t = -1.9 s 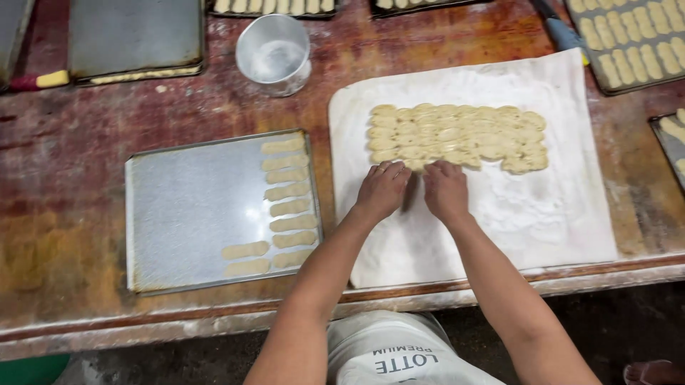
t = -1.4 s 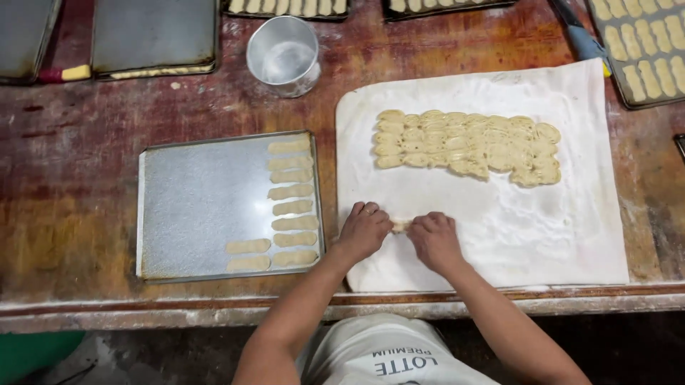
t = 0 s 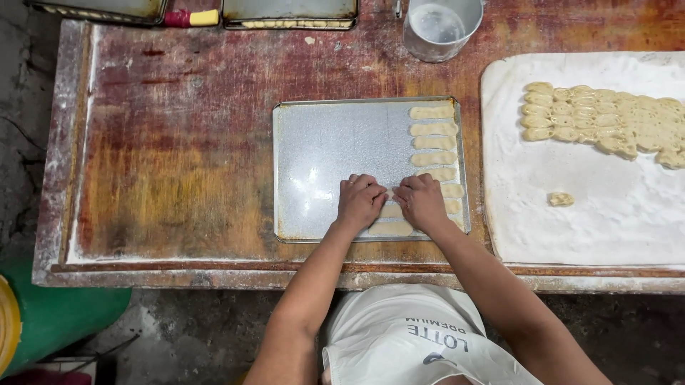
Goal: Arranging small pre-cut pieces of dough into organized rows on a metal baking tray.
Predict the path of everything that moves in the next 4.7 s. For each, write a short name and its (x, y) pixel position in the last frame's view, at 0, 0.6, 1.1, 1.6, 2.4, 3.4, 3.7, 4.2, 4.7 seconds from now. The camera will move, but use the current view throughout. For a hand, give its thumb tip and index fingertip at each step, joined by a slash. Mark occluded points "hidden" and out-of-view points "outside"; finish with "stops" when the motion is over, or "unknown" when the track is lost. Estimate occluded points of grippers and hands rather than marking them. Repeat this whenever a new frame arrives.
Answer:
small dough strip: (560, 199) (560, 199) (569, 199) (528, 194) (388, 181) stops
small dough strip: hidden hidden hidden hidden hidden (524, 138) (526, 135) (434, 153) (383, 167)
left hand: (384, 195)/(385, 192) (401, 221)/(387, 195) (551, 214)/(553, 205) (506, 192)/(507, 189) (383, 182)/(382, 180) (493, 171)/(491, 162) (524, 144)/(525, 138) (440, 159)/(432, 144) (378, 167)/(380, 163)
right hand: (396, 198)/(397, 193) (392, 226)/(396, 195) (563, 214)/(559, 201) (528, 197)/(524, 180) (396, 185)/(395, 180) (526, 162)/(523, 154) (532, 146)/(528, 144) (449, 158)/(446, 147) (389, 171)/(388, 166)

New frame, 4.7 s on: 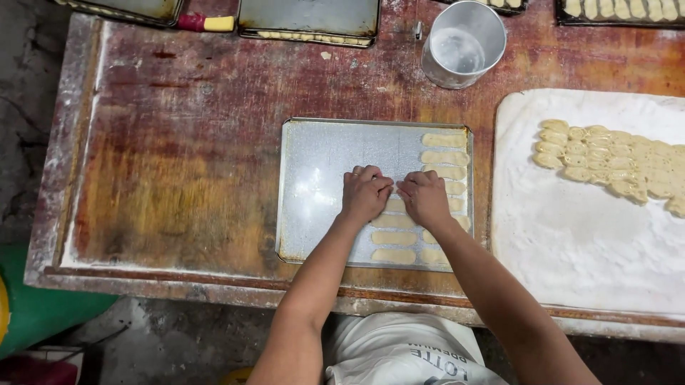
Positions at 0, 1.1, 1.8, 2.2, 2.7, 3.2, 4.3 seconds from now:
small dough strip: hidden (566, 178) (511, 184) (395, 171) stops
left hand: (390, 188)/(392, 183) (550, 194)/(554, 183) (504, 185)/(503, 181) (388, 172)/(389, 167) (393, 177)/(395, 157) (410, 190)/(394, 161) (567, 186)/(564, 184)
right hand: (400, 192)/(400, 187) (563, 190)/(563, 179) (520, 188)/(517, 181) (402, 172)/(401, 167) (393, 183)/(401, 161) (404, 203)/(414, 167) (577, 190)/(574, 189)

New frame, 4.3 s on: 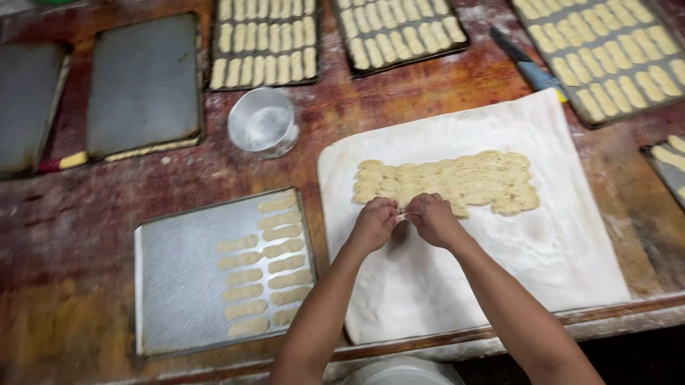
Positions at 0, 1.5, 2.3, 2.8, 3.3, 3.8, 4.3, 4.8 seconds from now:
small dough strip: (401, 215) hidden (234, 231) stops
small dough strip: hidden hidden hidden (410, 262) (361, 253) (260, 246) (242, 212) hidden
small dough strip: hidden hidden hidden (443, 254) (378, 260) (385, 257) stops
left hand: (397, 218)/(397, 216) (234, 258)/(231, 231) (415, 236)/(415, 226) (410, 265)/(409, 265) (361, 256)/(359, 254) (268, 249)/(265, 236) (238, 216)/(241, 206) (234, 231)/(232, 208)
right hand: (411, 219)/(411, 218) (239, 258)/(242, 229) (439, 231)/(441, 222) (451, 261)/(450, 258) (383, 277)/(382, 264) (268, 248)/(267, 240) (248, 216)/(249, 206) (233, 238)/(230, 210)

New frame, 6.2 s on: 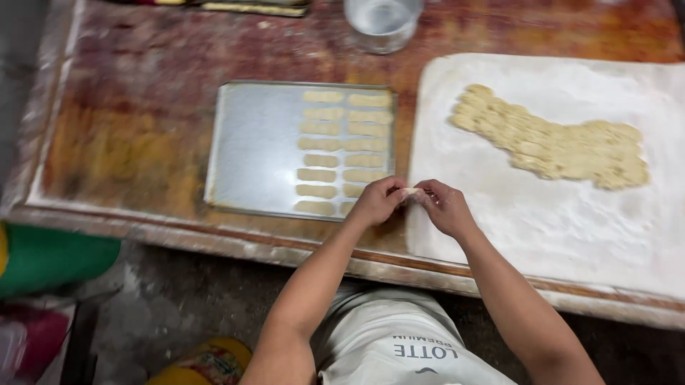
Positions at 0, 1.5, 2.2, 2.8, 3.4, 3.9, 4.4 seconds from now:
small dough strip: (412, 192) hidden (268, 203) stops
small dough strip: hidden hidden (521, 162) (479, 189) (276, 188) (269, 188) (269, 188)
left hand: (404, 193)/(407, 189) (257, 226)/(260, 201) (486, 178)/(489, 172) (471, 192)/(470, 191) (270, 188)/(273, 184) (257, 191)/(265, 176) (262, 205)/(261, 183)
right hand: (416, 193)/(417, 190) (267, 236)/(277, 202) (523, 178)/(524, 171) (482, 198)/(480, 195) (282, 189)/(283, 183) (267, 199)/(275, 181) (262, 216)/(278, 186)

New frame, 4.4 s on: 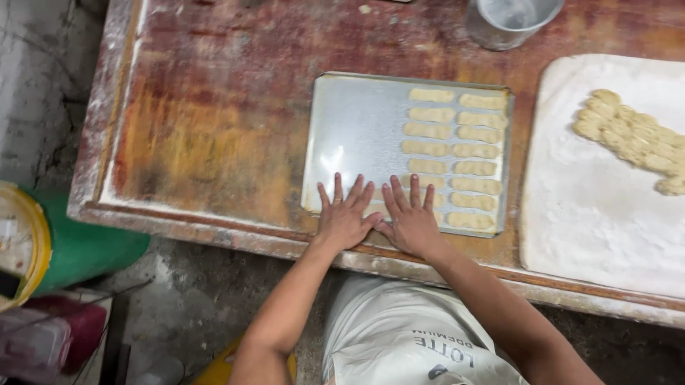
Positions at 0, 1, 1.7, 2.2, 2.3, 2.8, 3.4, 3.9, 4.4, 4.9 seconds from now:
small dough strip: hidden (634, 192) (398, 171) (374, 175) (374, 174) stops
small dough strip: hidden hidden hidden hidden hidden hidden hidden outside (608, 178) (380, 157)
left hand: (383, 212)/(371, 186) (624, 202)/(618, 201) (394, 175)/(394, 167) (369, 176)/(370, 172) (368, 175)/(369, 173) (373, 193)/(365, 169) (595, 196)/(595, 186) outside/(684, 191) (592, 186)/(589, 172) (373, 156)/(376, 152)
right hand: (373, 221)/(384, 189) (635, 210)/(631, 205) (402, 173)/(400, 164) (379, 178)/(378, 173) (382, 178)/(382, 174) (368, 204)/(380, 171) (589, 203)/(588, 195) outside (624, 182)/(616, 171) (383, 158)/(382, 153)

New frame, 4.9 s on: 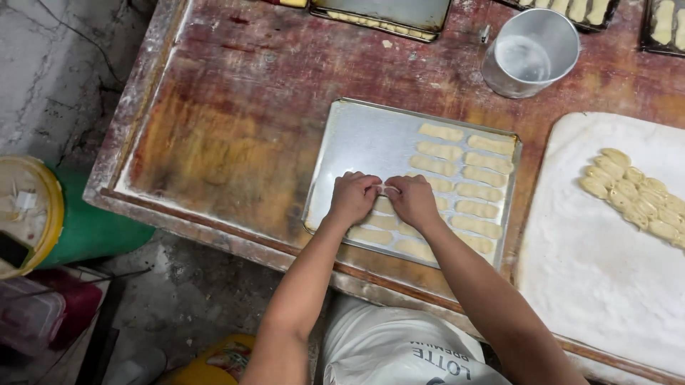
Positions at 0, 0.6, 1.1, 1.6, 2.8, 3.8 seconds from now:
small dough strip: hidden hidden hidden hidden (549, 215) (381, 166)
cluster of pre-cut dough pieces: (644, 198) (644, 198) (644, 198) (651, 214) (620, 229) (620, 229)
left hand: (376, 187)/(380, 183) (379, 213)/(375, 185) (429, 207)/(425, 178) (635, 219)/(653, 196) (540, 231)/(538, 229) (378, 168)/(379, 163)
right hand: (386, 190)/(386, 185) (371, 215)/(385, 188) (427, 230)/(441, 200) outside (559, 224)/(552, 214) (387, 170)/(388, 167)

